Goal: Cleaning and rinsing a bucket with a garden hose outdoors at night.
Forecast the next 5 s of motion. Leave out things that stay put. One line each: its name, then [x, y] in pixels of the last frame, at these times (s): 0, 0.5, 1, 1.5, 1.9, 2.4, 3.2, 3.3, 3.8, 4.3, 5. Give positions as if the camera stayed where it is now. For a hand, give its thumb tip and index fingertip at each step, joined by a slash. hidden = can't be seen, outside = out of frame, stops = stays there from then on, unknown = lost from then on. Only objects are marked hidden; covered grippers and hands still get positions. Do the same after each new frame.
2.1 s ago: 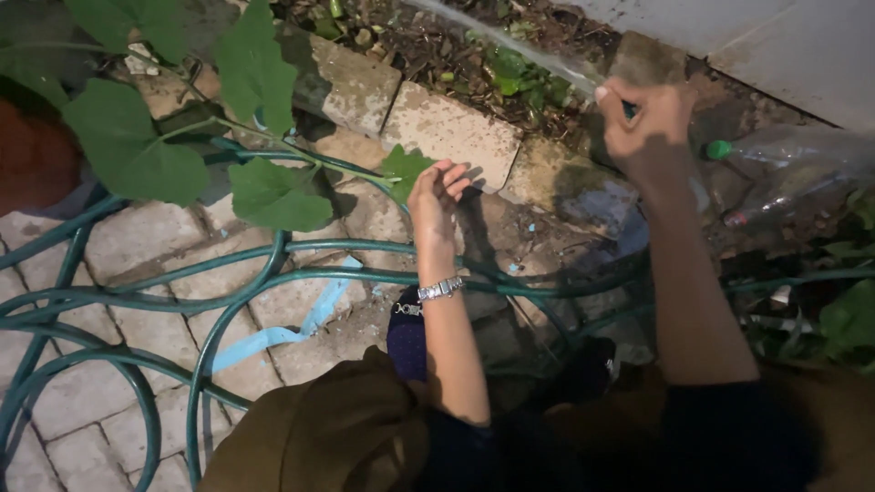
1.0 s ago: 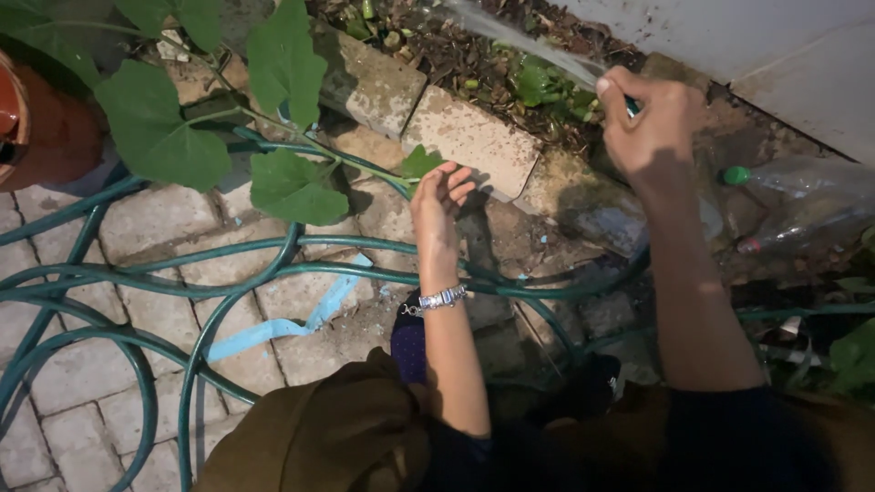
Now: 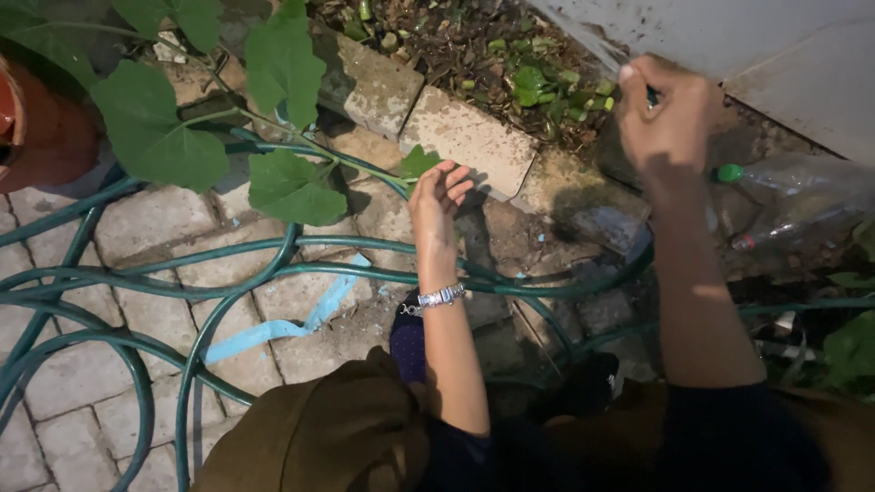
left hand: [432, 172]/[450, 164] [433, 171]/[451, 164] [434, 173]/[451, 165] [436, 174]/[452, 165] [438, 174]/[455, 166] [439, 174]/[456, 166] [440, 174]/[458, 166] [440, 173]/[458, 165] [440, 174]/[457, 166] [440, 174]/[457, 166] [450, 171]/[467, 163]
right hand: [632, 68]/[629, 63] [607, 82]/[610, 75] [624, 74]/[625, 69] [611, 87]/[613, 88] [614, 107]/[615, 112] [633, 93]/[632, 88] [600, 99]/[602, 97] [603, 100]/[605, 98] [602, 99]/[601, 99] [615, 94]/[621, 91] [608, 116]/[621, 120]

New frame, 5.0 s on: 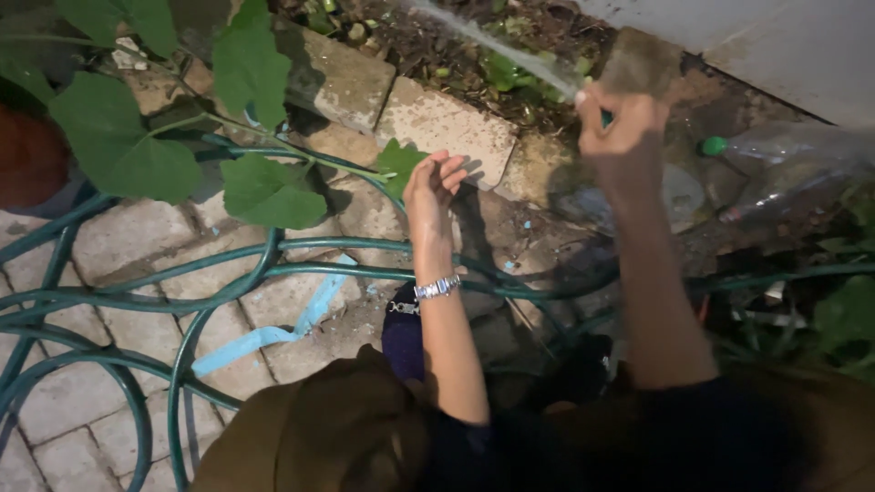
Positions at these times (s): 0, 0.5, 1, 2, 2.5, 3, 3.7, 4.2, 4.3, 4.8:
green garden hose: [271, 251] [275, 246] [322, 249] [551, 257] [547, 360] [504, 434] outside outside outside [455, 458]
left hand: [427, 164]/[444, 154] [565, 69]/[559, 62] [600, 91]/[600, 89] [568, 63]/[574, 58] [677, 214]/[684, 207] [682, 454]/[683, 442] outside [618, 472]/[625, 475] [623, 448]/[630, 449] [633, 449]/[623, 433]
right hand: [580, 97]/[594, 100] [616, 151]/[618, 158] [637, 136]/[636, 136] [585, 34]/[589, 43] [741, 296]/[748, 271] unknown

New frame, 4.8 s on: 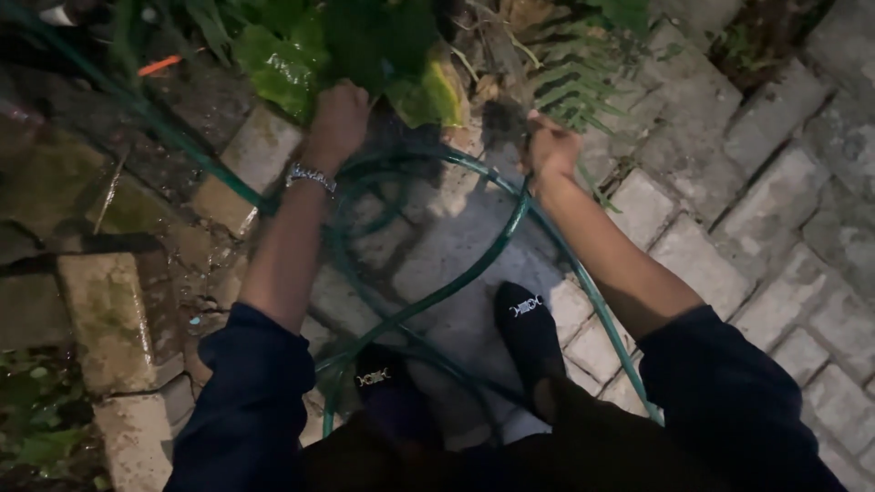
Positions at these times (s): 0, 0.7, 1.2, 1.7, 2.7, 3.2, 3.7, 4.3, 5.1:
green garden hose: [465, 277] [476, 292] [477, 290] [467, 297] [479, 290] [479, 291] [491, 288] [567, 292] [577, 297]
left hand: [364, 88]/[358, 101] [461, 85]/[444, 88] [466, 101]/[460, 92] [433, 83]/[432, 80] [478, 76]/[482, 71] [465, 70]/[463, 73] [517, 89]/[517, 80] [632, 133]/[642, 125] [620, 147]/[625, 140]
right hand: [532, 111]/[520, 125] [531, 141]/[522, 151] [557, 152]/[547, 163] [473, 134]/[464, 133] [509, 138]/[497, 161] [514, 139]/[500, 159] [573, 137]/[553, 154] [744, 206]/[737, 209] [741, 217]/[732, 219]

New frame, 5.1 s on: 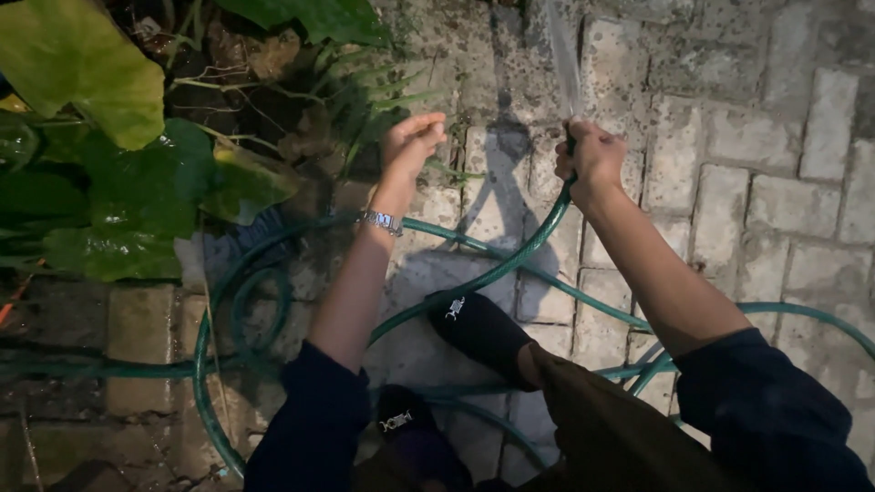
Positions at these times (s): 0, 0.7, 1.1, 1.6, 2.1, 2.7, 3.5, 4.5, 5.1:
right hand: [575, 122]/[568, 129] [584, 86]/[578, 98] [568, 100]/[565, 112] [571, 115]/[566, 127] [563, 125]/[559, 134] [579, 118]/[571, 132] [582, 113]/[576, 128] unknown

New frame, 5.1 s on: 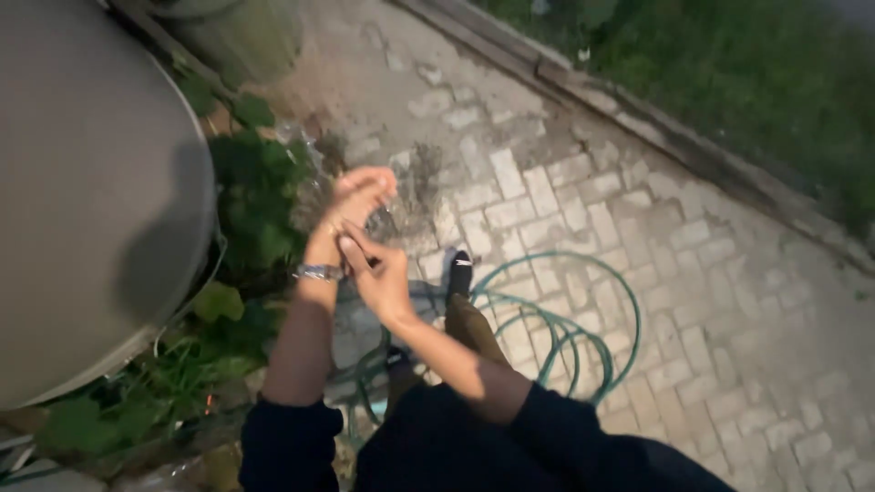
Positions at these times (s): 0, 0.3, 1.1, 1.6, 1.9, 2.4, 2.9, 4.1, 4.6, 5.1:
green garden hose: [547, 317] [453, 236] outside outside outside outside outside outside outside outside
left hand: [381, 178]/[388, 172] [446, 103]/[449, 94] outside outside outside outside outside outside outside outside
right hand: [344, 239]/[342, 222] [432, 132]/[426, 128] outside outside outside outside outside outside outside outside

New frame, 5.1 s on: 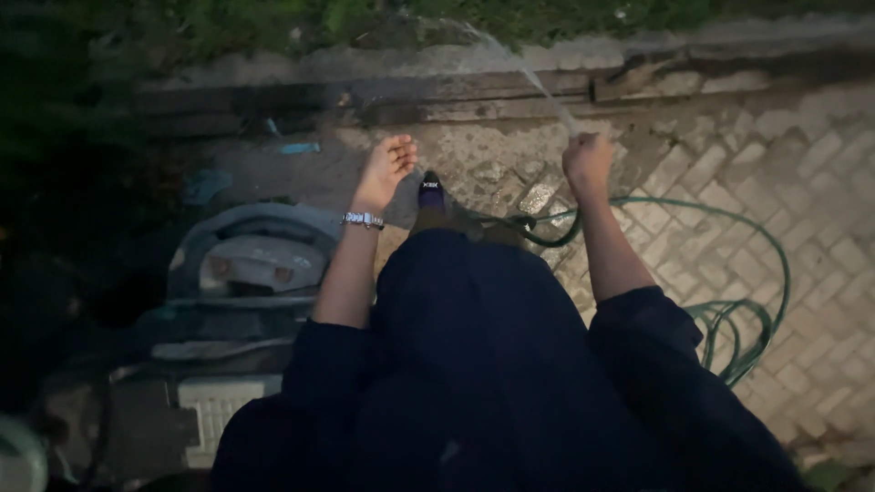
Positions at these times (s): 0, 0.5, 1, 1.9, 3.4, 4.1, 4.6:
green garden hose: [554, 242] [584, 281] [717, 325] [842, 305] outside outside outside
left hand: [395, 137]/[408, 141] [433, 144]/[443, 150] [501, 134]/[506, 141] [719, 147]/[713, 158] [819, 42]/[807, 62] outside outside
right hand: [575, 138]/[575, 141] [653, 202]/[652, 207] [704, 223]/[700, 227] [791, 211]/[782, 214] outside outside outside

